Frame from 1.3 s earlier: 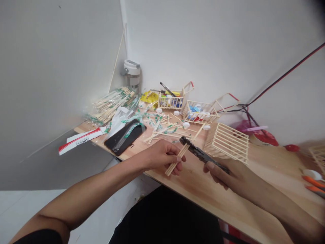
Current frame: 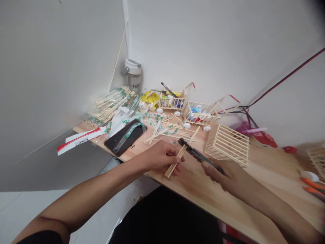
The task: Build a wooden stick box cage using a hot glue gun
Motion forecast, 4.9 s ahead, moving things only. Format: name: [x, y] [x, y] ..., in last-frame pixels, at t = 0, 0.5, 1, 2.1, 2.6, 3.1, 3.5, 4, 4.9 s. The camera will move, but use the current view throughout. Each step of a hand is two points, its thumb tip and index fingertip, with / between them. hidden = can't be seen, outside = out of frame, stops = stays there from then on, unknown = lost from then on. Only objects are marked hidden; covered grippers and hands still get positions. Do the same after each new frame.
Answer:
black cutting shears: [200, 157] [186, 150] [174, 141] [318, 177] [314, 174] [310, 171] stops
bunch of short wooden sticks: [176, 161] [166, 155] [154, 146] [206, 155] [226, 167] [201, 131] [200, 130] [214, 133] [229, 145]
left hand: [190, 165]/[184, 163] [177, 156]/[177, 156] [166, 147]/[163, 151] [189, 156]/[187, 163] [205, 163]/[207, 170] [185, 135]/[183, 140] [183, 135]/[182, 136] [192, 137]/[191, 139] [211, 132]/[206, 137]
right hand: [200, 162]/[209, 178] [190, 156]/[201, 172] [177, 145]/[185, 160] [291, 177]/[301, 192] unknown

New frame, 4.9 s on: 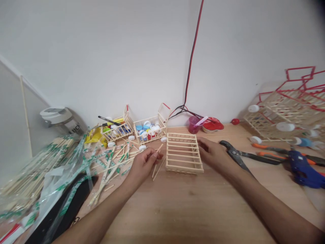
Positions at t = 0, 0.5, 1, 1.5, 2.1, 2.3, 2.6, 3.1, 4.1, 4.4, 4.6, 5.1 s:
single wooden stick: [158, 150] [163, 155] [164, 157] [185, 163] [203, 163] [203, 163] [202, 160] stops
wooden stick box cage: [183, 153] [186, 156] [189, 162] stops
left hand: [160, 153]/[161, 158] [164, 158]/[166, 164] [162, 158]/[164, 163] [181, 155]/[187, 156] [198, 159]/[204, 159] [199, 158]/[206, 159] [199, 160]/[206, 158] stops
right hand: [197, 146]/[189, 139] [194, 146]/[187, 141] [194, 149]/[189, 147] stops

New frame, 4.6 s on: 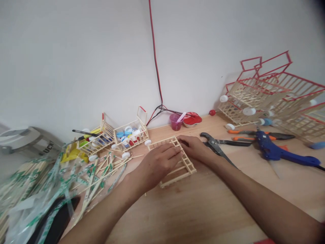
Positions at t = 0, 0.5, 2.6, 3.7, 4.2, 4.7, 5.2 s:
blue hot glue gun: [273, 150] [273, 150] [273, 153] [321, 171] [259, 195] [245, 210] [234, 209]
left hand: [179, 160]/[184, 155] [179, 160]/[184, 156] [177, 159]/[180, 160] [177, 159]/[180, 160] [177, 159]/[180, 160] [178, 158]/[178, 159] [176, 154]/[178, 155]
right hand: [179, 143]/[174, 147] [178, 143]/[173, 145] [283, 154]/[283, 153] [281, 155]/[275, 158] [248, 185]/[237, 183] [242, 206]/[240, 218] [238, 208]/[239, 220]

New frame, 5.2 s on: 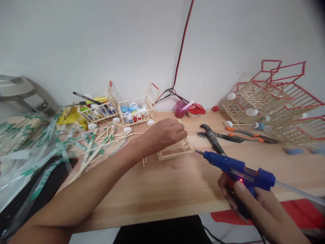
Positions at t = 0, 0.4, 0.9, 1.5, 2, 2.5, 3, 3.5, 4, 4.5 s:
single wooden stick: [186, 140] [183, 141] [183, 141] [184, 143] [184, 144] [186, 144] [184, 149] [186, 148] [172, 105] [184, 143]
blue hot glue gun: [240, 172] [239, 170] [234, 170] [238, 171] [239, 173] [239, 161] [233, 142] [210, 129] [212, 132] [221, 138]
left hand: [181, 134]/[181, 136] [179, 133]/[179, 136] [179, 133]/[179, 137] [180, 135]/[180, 139] [181, 137]/[180, 139] [181, 138]/[177, 141] [183, 140]/[180, 143] [183, 140]/[180, 142] [175, 109]/[175, 111] [182, 135]/[182, 136]
right hand: [228, 181]/[223, 191] [227, 179]/[222, 189] [224, 180]/[222, 193] [227, 180]/[224, 191] [228, 181]/[223, 192] [228, 169]/[221, 177] [222, 148]/[216, 159] [204, 133]/[201, 146] [205, 137]/[203, 151] [213, 144]/[209, 155]

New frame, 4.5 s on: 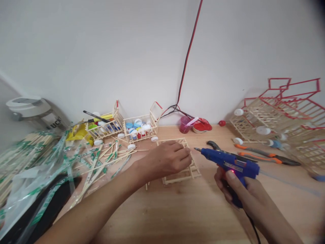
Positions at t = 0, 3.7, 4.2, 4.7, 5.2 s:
blue hot glue gun: [231, 163] hidden hidden [250, 205] [257, 205]

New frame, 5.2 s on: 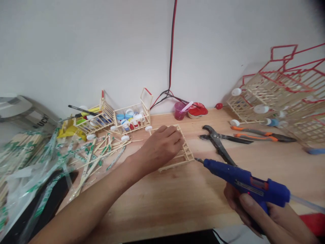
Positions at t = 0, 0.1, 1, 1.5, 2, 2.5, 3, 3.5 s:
single wooden stick: [184, 149] [184, 150] [185, 150] [186, 150] [186, 150] [186, 150] [188, 151] [186, 141]
blue hot glue gun: [247, 184] [249, 184] [246, 184] [241, 177] [241, 178] [242, 176] [251, 181] [262, 179]
left hand: [180, 145]/[181, 143] [179, 144]/[181, 143] [181, 144]/[179, 145] [181, 144]/[179, 144] [181, 143]/[180, 143] [180, 143]/[180, 144] [182, 143]/[179, 145] [176, 138]/[176, 142]
right hand: [233, 192]/[234, 208] [235, 190]/[237, 207] [231, 196]/[233, 210] [228, 187]/[228, 198] [229, 191]/[228, 201] [229, 188]/[227, 197] [237, 193]/[232, 203] [246, 189]/[237, 200]

